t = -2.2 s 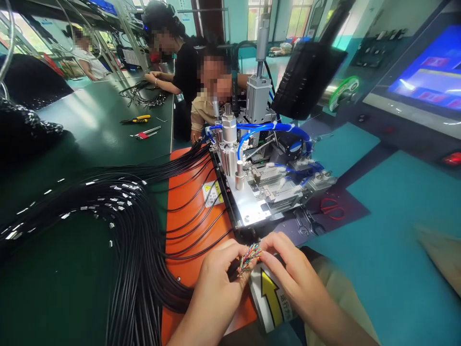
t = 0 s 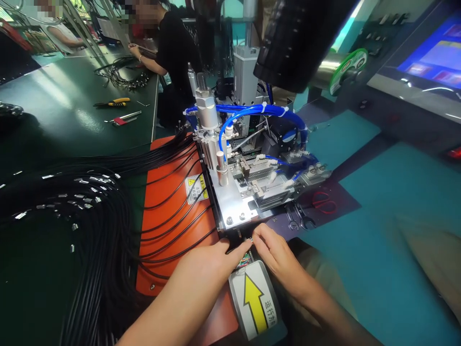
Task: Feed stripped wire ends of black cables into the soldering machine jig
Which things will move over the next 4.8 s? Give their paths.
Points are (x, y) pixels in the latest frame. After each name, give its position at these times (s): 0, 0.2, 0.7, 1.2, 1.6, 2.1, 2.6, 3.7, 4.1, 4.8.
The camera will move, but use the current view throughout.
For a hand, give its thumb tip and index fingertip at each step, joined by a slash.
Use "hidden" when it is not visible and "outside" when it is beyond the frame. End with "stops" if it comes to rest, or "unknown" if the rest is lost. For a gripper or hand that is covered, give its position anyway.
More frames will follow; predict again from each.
bunch of black cables with stripped colored ends: (242, 262) (244, 261) (244, 260) (227, 262) (227, 257) (228, 259) (231, 259) (236, 280) (229, 270) (225, 270)
left hand: (216, 258)/(252, 239) (212, 262)/(250, 241) (221, 255)/(252, 240) (214, 266)/(233, 262) (215, 262)/(225, 270) (210, 261)/(224, 263) (213, 253)/(228, 241) (226, 289)/(252, 272) (220, 277)/(238, 263) (221, 282)/(241, 270)
right hand: (256, 236)/(257, 249) (257, 237)/(256, 249) (255, 239)/(258, 251) (254, 237)/(258, 247) (254, 238)/(258, 248) (255, 240)/(258, 247) (267, 235)/(267, 245) (242, 271)/(238, 287) (243, 263)/(240, 277) (241, 259)/(233, 275)

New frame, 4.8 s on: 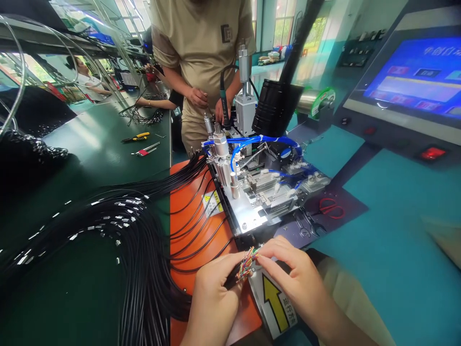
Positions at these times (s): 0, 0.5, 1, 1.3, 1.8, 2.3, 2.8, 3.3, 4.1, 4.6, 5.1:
bunch of black cables with stripped colored ends: (246, 265) (246, 267) (244, 263) (242, 265) (246, 272) (246, 270) (242, 262) (246, 256) (260, 261) (260, 258) (245, 258)
left hand: (244, 277)/(259, 265) (240, 280)/(257, 275) (252, 263)/(256, 270) (253, 262)/(254, 277) (248, 275)/(257, 281) (249, 273)/(257, 281) (243, 264)/(253, 261) (244, 264)/(249, 269) (234, 258)/(264, 245) (241, 258)/(267, 248) (231, 264)/(242, 274)
right hand: (259, 255)/(253, 269) (257, 256)/(255, 269) (256, 255)/(254, 266) (256, 255)/(259, 270) (257, 255)/(252, 268) (257, 256)/(261, 273) (274, 240)/(269, 252) (272, 243)/(268, 249) (268, 239)/(272, 249) stops

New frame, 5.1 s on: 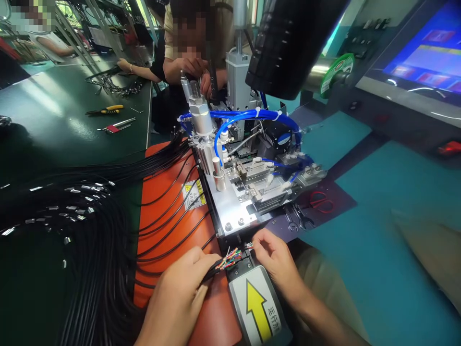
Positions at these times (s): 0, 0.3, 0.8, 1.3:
bunch of black cables with stripped colored ends: (227, 261) (228, 263) (226, 260) (240, 277)
left hand: (208, 270)/(221, 280) (211, 270)/(222, 281) (207, 264)/(219, 263) (224, 278)/(241, 267)
right hand: (254, 241)/(256, 252) (254, 243)/(257, 250) (263, 238)/(264, 245) (250, 272)/(241, 260)

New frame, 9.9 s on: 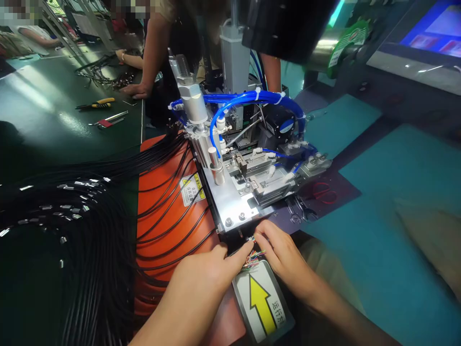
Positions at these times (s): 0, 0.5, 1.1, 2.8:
bunch of black cables with stripped colored ends: (250, 261) (251, 260) (239, 273) (237, 265)
single black cable with stripped end: (251, 239) (251, 241) (242, 245) (241, 244)
left hand: (214, 261)/(251, 241) (220, 257)/(254, 241) (202, 280)/(229, 256) (203, 272)/(230, 262)

